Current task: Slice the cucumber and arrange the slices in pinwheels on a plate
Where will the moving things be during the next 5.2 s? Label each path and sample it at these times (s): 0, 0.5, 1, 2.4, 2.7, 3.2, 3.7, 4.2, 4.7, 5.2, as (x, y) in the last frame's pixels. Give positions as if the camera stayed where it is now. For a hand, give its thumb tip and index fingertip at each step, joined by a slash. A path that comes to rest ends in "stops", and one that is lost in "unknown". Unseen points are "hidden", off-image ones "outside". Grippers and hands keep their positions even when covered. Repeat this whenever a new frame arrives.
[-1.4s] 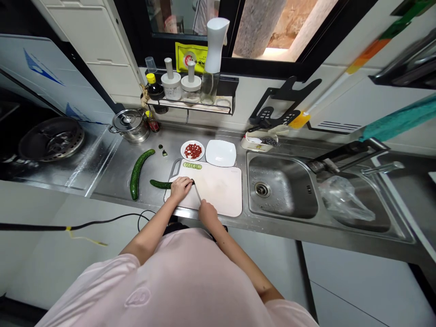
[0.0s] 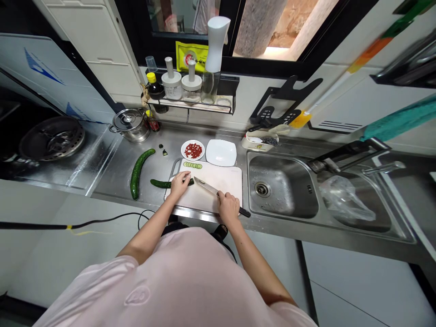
kitchen knife with black handle: (217, 193) (219, 192) (219, 195) (222, 196) (222, 195) (221, 194) (221, 193) (221, 194) (221, 192) (226, 190)
dark green cucumber with cut end: (170, 184) (171, 185) (171, 185) (171, 185) (169, 184) (172, 184) (159, 175) (158, 176) stops
round cucumber slice: hidden (194, 181) (195, 175) (201, 166) stops
left hand: (189, 176)/(191, 173) (201, 184)/(201, 182) (199, 177)/(198, 176) (199, 166)/(199, 164) (194, 180)/(191, 174) (178, 189)/(179, 181) (168, 172)/(161, 169) (167, 171)/(159, 169) (180, 169)/(176, 164) (201, 167)/(203, 163)
right hand: (220, 197)/(219, 195) (222, 196)/(221, 188) (225, 200)/(224, 191) (227, 203)/(226, 195) (228, 203)/(226, 194) (227, 201)/(225, 193) (227, 201)/(225, 193) (227, 202)/(226, 194) (228, 200)/(226, 195) (230, 199)/(229, 200)

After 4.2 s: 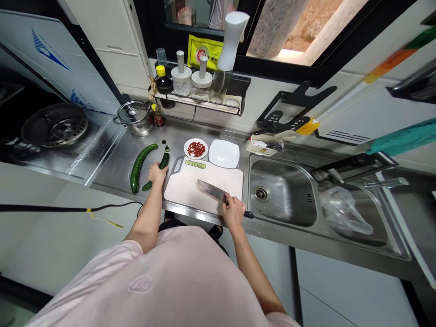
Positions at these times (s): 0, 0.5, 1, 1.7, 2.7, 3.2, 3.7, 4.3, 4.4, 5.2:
kitchen knife with black handle: (221, 194) (222, 193) (226, 191) (224, 191) (211, 194) (209, 193) (207, 190) (205, 188) (207, 189) (208, 191)
round cucumber slice: (204, 166) (204, 166) (204, 165) (199, 174) (195, 179) stops
left hand: (168, 167)/(161, 165) (181, 166)/(178, 161) (203, 166)/(205, 162) (198, 175)/(196, 175) (193, 177)/(189, 176) stops
right hand: (227, 203)/(226, 195) (228, 201)/(226, 196) (230, 200)/(228, 201) (228, 200)/(227, 201) (217, 200)/(217, 201) (219, 202)/(215, 201) (218, 200)/(214, 199) (218, 200)/(214, 198) (218, 200)/(214, 198) (220, 202)/(216, 201)

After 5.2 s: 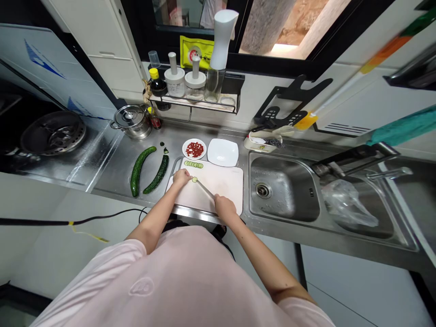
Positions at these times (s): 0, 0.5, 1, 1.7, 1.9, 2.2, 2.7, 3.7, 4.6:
kitchen knife with black handle: (208, 192) (206, 190) (206, 189) (206, 190) (206, 189) (206, 189) (208, 192) (223, 189) (222, 188)
round cucumber slice: (195, 179) (195, 179) (195, 179) (195, 180) (194, 180) (194, 180) (195, 180) (195, 180) (186, 169)
left hand: (193, 178)/(189, 177) (193, 178)/(189, 177) (193, 178)/(189, 177) (193, 178)/(189, 177) (193, 178)/(189, 177) (193, 178)/(189, 177) (192, 177)/(189, 177) (194, 180)/(194, 178) (185, 169)/(185, 168)
right hand: (221, 202)/(217, 201) (218, 200)/(214, 198) (218, 200)/(214, 199) (219, 200)/(214, 199) (218, 200)/(214, 199) (218, 200)/(214, 199) (220, 203)/(216, 201) (227, 198)/(228, 201) (226, 197)/(228, 200)

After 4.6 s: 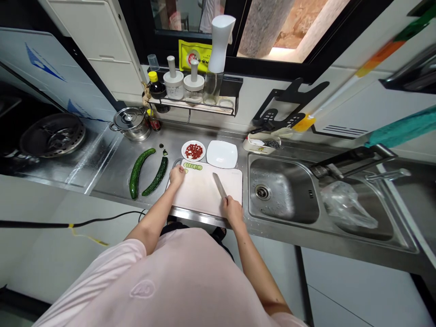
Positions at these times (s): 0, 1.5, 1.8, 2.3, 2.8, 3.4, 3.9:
kitchen knife with black handle: (221, 190) (220, 190) (219, 189) (219, 189) (217, 192) (210, 195) (210, 195)
round cucumber slice: (200, 168) (199, 175) (197, 181) stops
left hand: (184, 171)/(184, 170) (198, 175)/(198, 173) (197, 180)/(196, 179) stops
right hand: (225, 199)/(227, 202) (225, 199)/(226, 201) (224, 199)/(226, 201) (224, 199)/(226, 201) (223, 201)/(224, 203) (217, 203)/(218, 204) (219, 206)/(218, 205)

